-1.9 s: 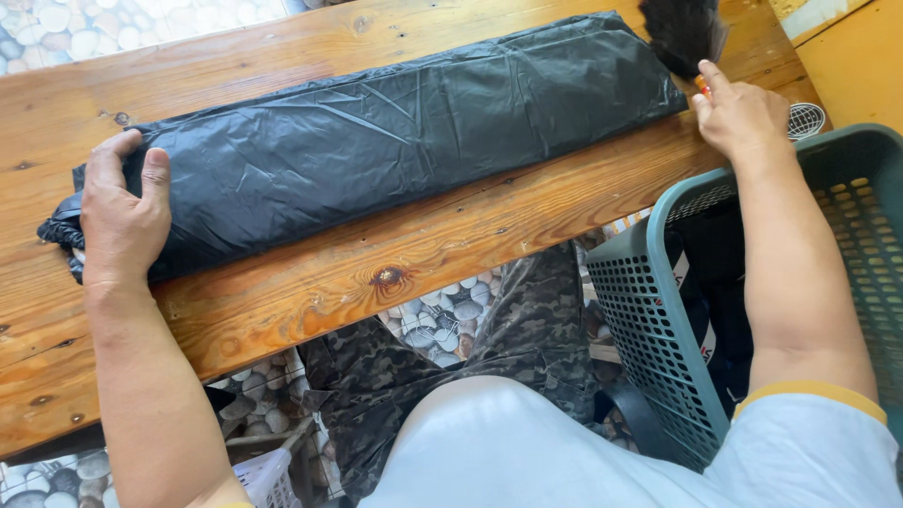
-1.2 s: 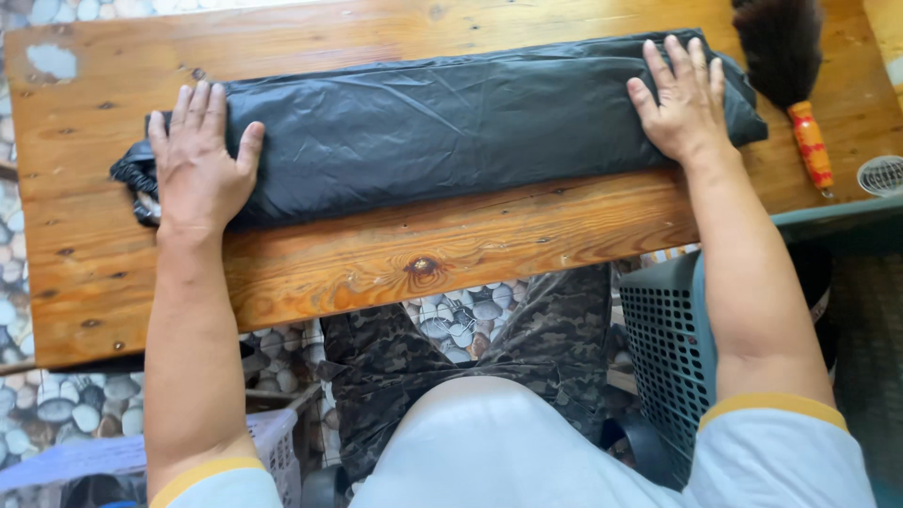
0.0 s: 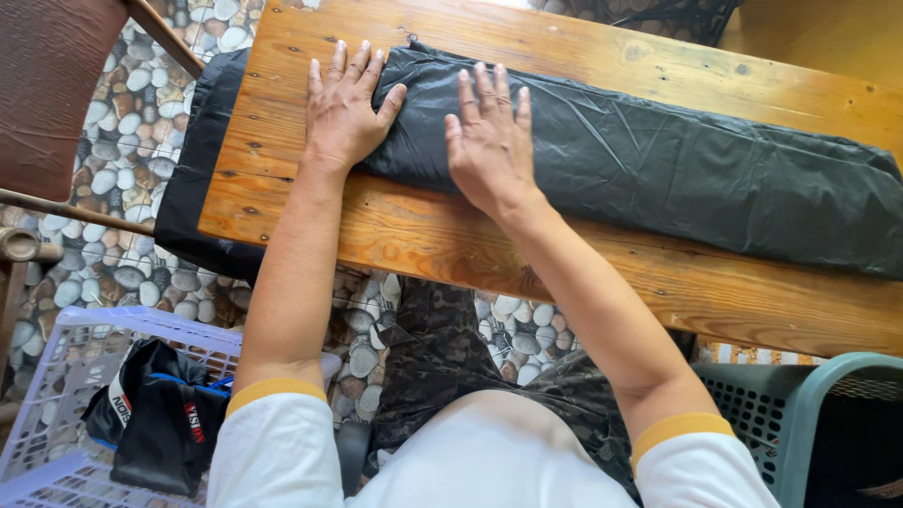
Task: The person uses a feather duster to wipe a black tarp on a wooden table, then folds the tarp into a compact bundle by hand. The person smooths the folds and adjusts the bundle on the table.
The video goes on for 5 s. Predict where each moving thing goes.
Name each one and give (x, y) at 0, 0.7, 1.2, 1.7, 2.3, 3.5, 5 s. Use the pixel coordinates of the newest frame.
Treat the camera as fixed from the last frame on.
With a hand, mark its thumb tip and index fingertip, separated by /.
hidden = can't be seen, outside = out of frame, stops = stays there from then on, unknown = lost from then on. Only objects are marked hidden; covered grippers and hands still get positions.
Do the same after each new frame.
black tarp: (628, 162) (624, 161) (628, 165) (624, 165) (645, 169) (691, 178) (680, 169)
left hand: (404, 89)/(382, 50) (349, 124)/(312, 136) (374, 141)/(346, 131) (408, 146)/(366, 113) (409, 165)/(400, 123) (470, 114)/(463, 70) (486, 141)/(496, 91)
right hand: (449, 117)/(465, 70) (417, 119)/(430, 80) (421, 120)/(435, 78) (420, 123)/(433, 80) (427, 124)/(429, 82) (469, 154)/(462, 123) (451, 130)/(477, 73)

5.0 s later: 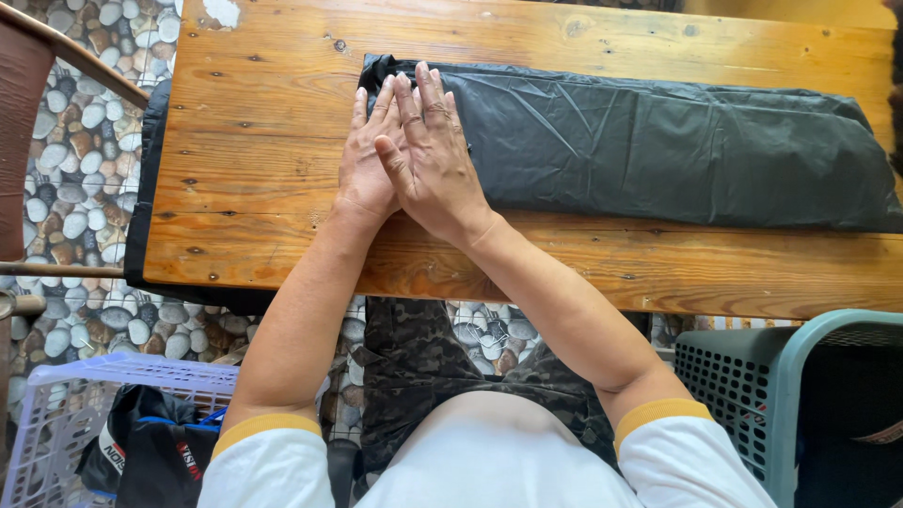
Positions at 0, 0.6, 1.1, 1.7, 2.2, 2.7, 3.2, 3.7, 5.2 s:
black tarp: (628, 150) (630, 149) (641, 151) (648, 152) (657, 155) (663, 157) (682, 160) (682, 159) (643, 155)
left hand: (431, 144)/(432, 91) (404, 115)/(382, 57) (370, 136)/(348, 136) (407, 158)/(369, 129) (448, 164)/(399, 123) (452, 168)/(414, 112) (484, 191)/(474, 121) (496, 201)/(500, 134) (545, 133)/(538, 81)
right hand: (381, 145)/(399, 80) (391, 135)/(412, 84) (398, 138)/(412, 90) (422, 126)/(438, 76) (455, 119)/(459, 64) (493, 146)/(484, 132) (535, 140)/(537, 120) (535, 138)/(554, 99) (549, 141)/(546, 97)

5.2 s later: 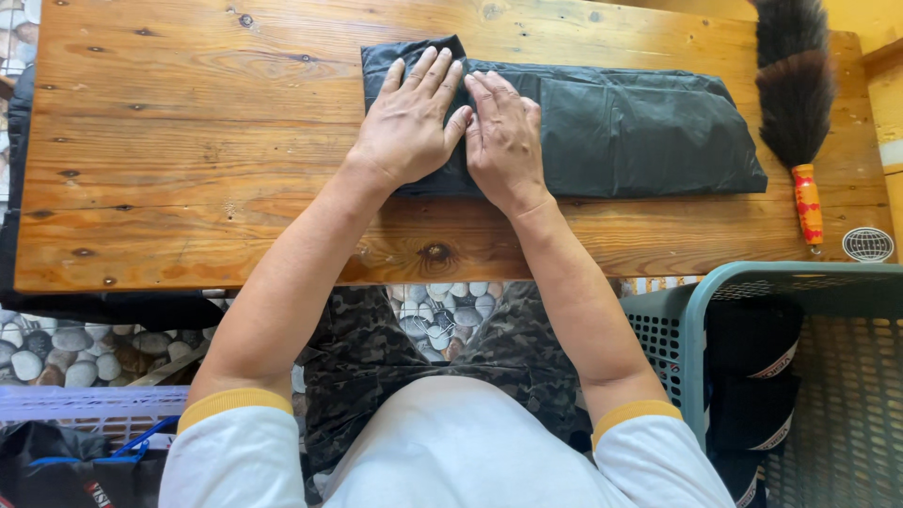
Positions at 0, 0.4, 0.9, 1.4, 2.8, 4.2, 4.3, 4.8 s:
black tarp: (562, 130) (566, 129) (564, 135) (567, 133) (573, 132) (578, 132) (574, 134) (582, 133)
left hand: (470, 109)/(460, 59) (472, 122)/(463, 68) (458, 108)/(459, 67) (467, 34)/(445, 39) (450, 23)/(450, 21) (429, 113)/(362, 49) (427, 114)/(364, 52) (471, 138)/(472, 90)
right hand: (474, 118)/(468, 75) (477, 114)/(478, 82) (460, 145)/(470, 130) (454, 159)/(467, 133) (456, 159)/(465, 136) (480, 119)/(496, 72) (476, 125)/(490, 81) (481, 124)/(493, 81)

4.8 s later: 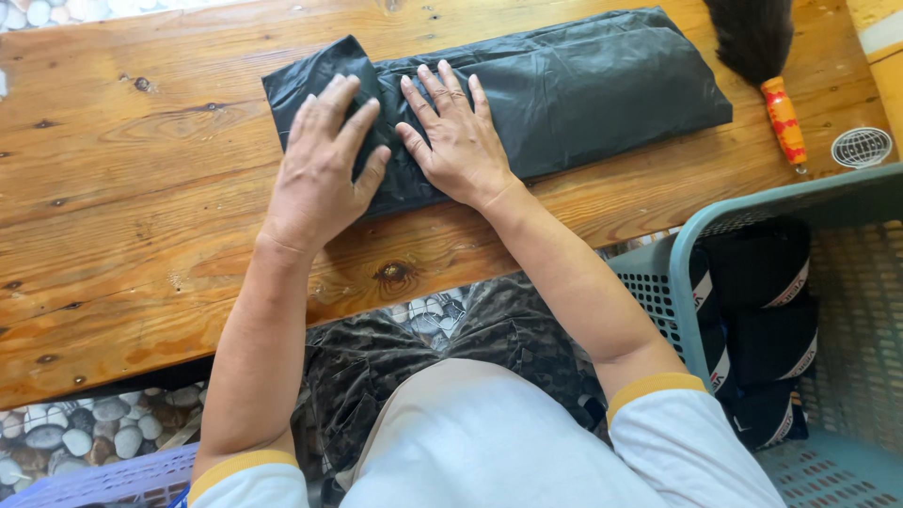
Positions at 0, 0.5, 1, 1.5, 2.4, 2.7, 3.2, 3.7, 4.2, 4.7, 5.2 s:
black tarp: (505, 113) (493, 112) (490, 108) (487, 111) (496, 111) (499, 112) (508, 106) (522, 105) (539, 99) (552, 95) (559, 90)
left hand: (386, 151)/(372, 101) (410, 170)/(393, 119) (408, 165)/(379, 102) (407, 167)/(384, 112) (359, 127)/(315, 70) (302, 121)/(253, 115) (330, 164)/(305, 165) (397, 180)/(324, 147) (414, 190)/(354, 134) (423, 192)/(397, 121) (458, 172)/(463, 105)
right hand: (400, 128)/(403, 79) (443, 116)/(443, 69) (407, 193)/(403, 142) (510, 175)/(515, 129) (392, 223)/(380, 177) (390, 225)/(380, 178) (391, 221)/(383, 173) (399, 214)/(393, 168) (433, 200)/(407, 151) (453, 157)/(445, 113) (490, 139)/(488, 93)

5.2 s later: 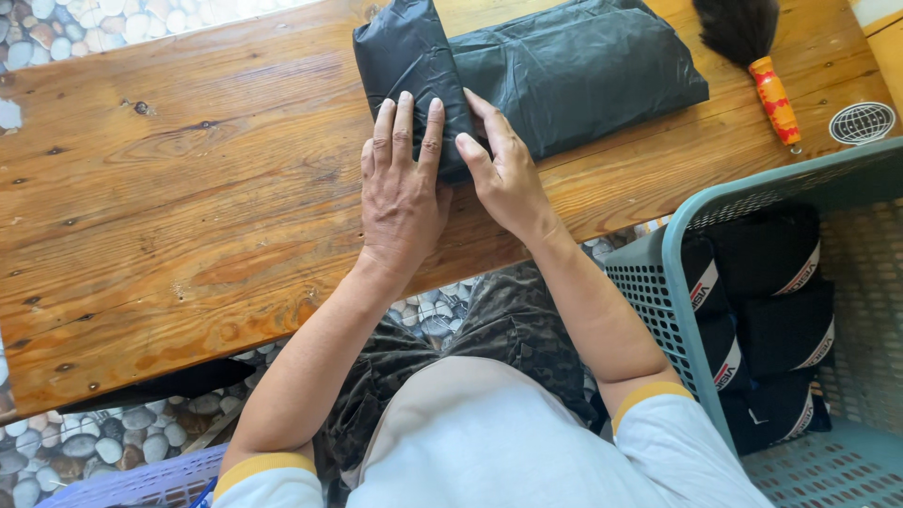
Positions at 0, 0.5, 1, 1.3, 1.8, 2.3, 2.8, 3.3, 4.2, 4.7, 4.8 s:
black tarp: (529, 85) (526, 83) (526, 79) (518, 85) (471, 102) (468, 102) (460, 105) (460, 107) (470, 109) stops
left hand: (440, 171)/(436, 106) (440, 180)/(450, 111) (442, 181)/(447, 109) (441, 176)/(380, 104) (312, 175)/(261, 139) (344, 153)/(332, 109) (395, 156)/(376, 109) stops
right hand: (463, 136)/(461, 92) (484, 140)/(479, 91) (483, 138)/(482, 93) (427, 175)/(441, 96) (340, 218)/(327, 161) (378, 186)/(374, 138) (642, 128)/(671, 108) (642, 106)/(636, 116) (586, 102)/(602, 95) (595, 101)/(627, 118) (586, 98)/(614, 111)

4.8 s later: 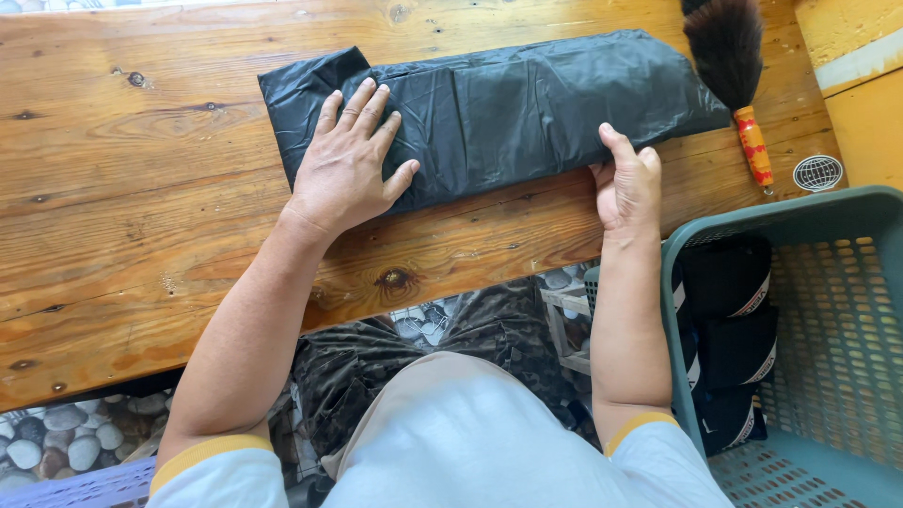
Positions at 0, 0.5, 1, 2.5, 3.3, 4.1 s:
black tarp: (494, 120) (503, 119) (418, 124) (406, 127) (495, 118) (508, 105)
left hand: (417, 164)/(395, 113) (416, 163)/(395, 112) (404, 169)/(395, 102) (351, 166)/(301, 109) (387, 179)/(341, 119) (505, 147)/(510, 96)
right hand: (601, 127)/(625, 142) (559, 137)/(591, 144) (552, 176)/(513, 139) (543, 170)/(499, 145) (566, 120)/(561, 139) (537, 135)/(568, 118)

